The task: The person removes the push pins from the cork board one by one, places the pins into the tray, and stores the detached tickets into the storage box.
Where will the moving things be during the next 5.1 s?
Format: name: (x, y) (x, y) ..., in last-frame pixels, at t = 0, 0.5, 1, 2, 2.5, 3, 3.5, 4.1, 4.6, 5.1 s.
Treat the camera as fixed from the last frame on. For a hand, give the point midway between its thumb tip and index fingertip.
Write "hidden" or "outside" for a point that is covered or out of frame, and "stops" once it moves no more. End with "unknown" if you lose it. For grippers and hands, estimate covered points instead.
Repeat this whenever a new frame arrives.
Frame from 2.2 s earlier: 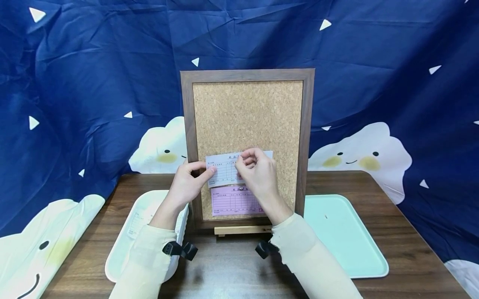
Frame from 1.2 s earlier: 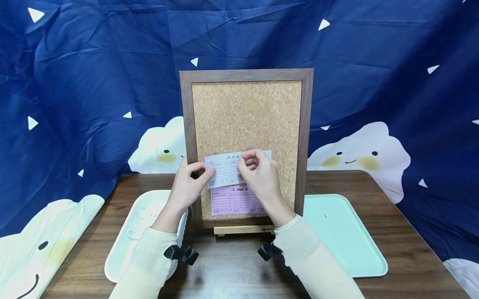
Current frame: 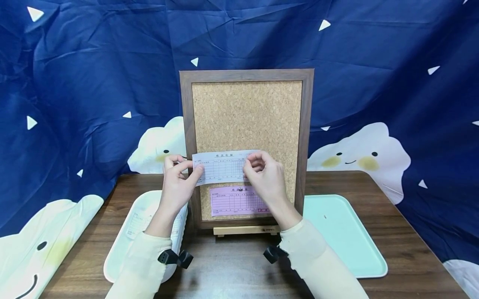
pale blue paper ticket: (226, 167) (223, 166) (219, 166) (216, 170) (214, 168) (212, 168) (209, 169) (206, 171) (203, 172) (202, 173)
small metal push pin: hidden hidden (250, 165) (252, 167) (255, 167) (258, 167) (261, 168) (266, 172) (271, 175) (276, 178)
left hand: (208, 168) (205, 169) (200, 170) (197, 169) (196, 167) (193, 169) (190, 171) (187, 173) stops
right hand: (252, 162) (255, 162) (258, 163) (261, 163) (262, 163) (266, 164) (267, 166) (272, 168) (278, 171) (284, 174)

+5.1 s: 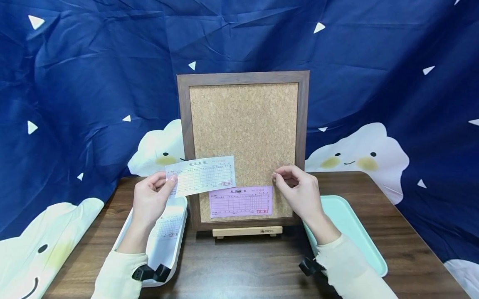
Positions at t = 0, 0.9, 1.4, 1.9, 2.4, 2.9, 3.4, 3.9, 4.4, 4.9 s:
pale blue paper ticket: (201, 174) (195, 179) (191, 181) (190, 181) (186, 183) (181, 187) (176, 190) (169, 195) (164, 201) (158, 205)
small metal push pin: (274, 179) (284, 182) (290, 184) (297, 186) (304, 192) (310, 194) (313, 198) (318, 202) (321, 206) (325, 211)
left hand: (182, 177) (176, 180) (172, 181) (170, 181) (166, 184) (162, 187) (157, 190) (149, 194) (144, 198) (138, 203)
right hand: (282, 175) (292, 180) (298, 182) (305, 183) (312, 186) (317, 189) (321, 192) (326, 198) (328, 202) (332, 207)

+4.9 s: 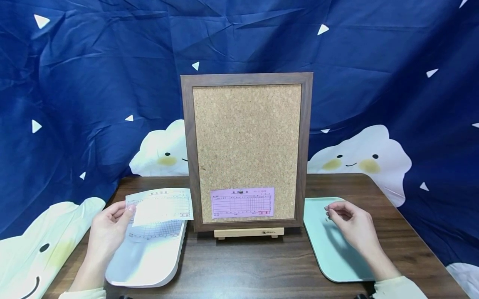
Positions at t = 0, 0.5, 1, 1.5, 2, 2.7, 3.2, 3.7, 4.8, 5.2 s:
pale blue paper ticket: (160, 205) (154, 213) (150, 219) (150, 226) (152, 228) (153, 239) stops
small metal push pin: (327, 213) (327, 217) (329, 219) (330, 224) (330, 226) stops
left hand: (139, 203) (133, 210) (127, 215) (129, 219) (132, 220) (135, 220) (130, 217) (137, 214) (148, 211) (151, 211)
right hand: (334, 209) (334, 213) (336, 218) (337, 222) (337, 226) (337, 227) (338, 224) (338, 218) (335, 215) (333, 212)

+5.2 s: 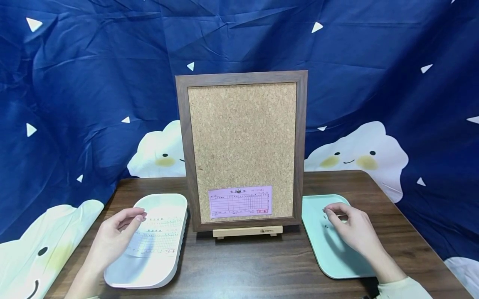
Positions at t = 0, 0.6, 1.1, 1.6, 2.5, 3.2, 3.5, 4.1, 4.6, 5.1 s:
left hand: (149, 213) (156, 212) (161, 212) (165, 213) (170, 213) (174, 213) (176, 213) (181, 213) (185, 212) (189, 210)
right hand: (331, 210) (325, 208) (319, 206) (317, 205) (313, 205) (311, 203) (311, 203) (309, 203) (305, 203) (299, 203)

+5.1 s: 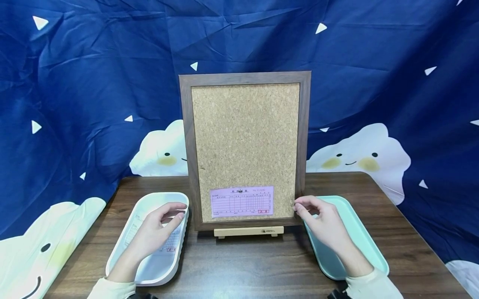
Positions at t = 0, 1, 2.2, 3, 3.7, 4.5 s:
left hand: (191, 209) (197, 199) (210, 198) (215, 199) (219, 202) (220, 202)
right hand: (300, 204) (285, 201) (273, 199) (263, 197) (254, 196) (248, 194)

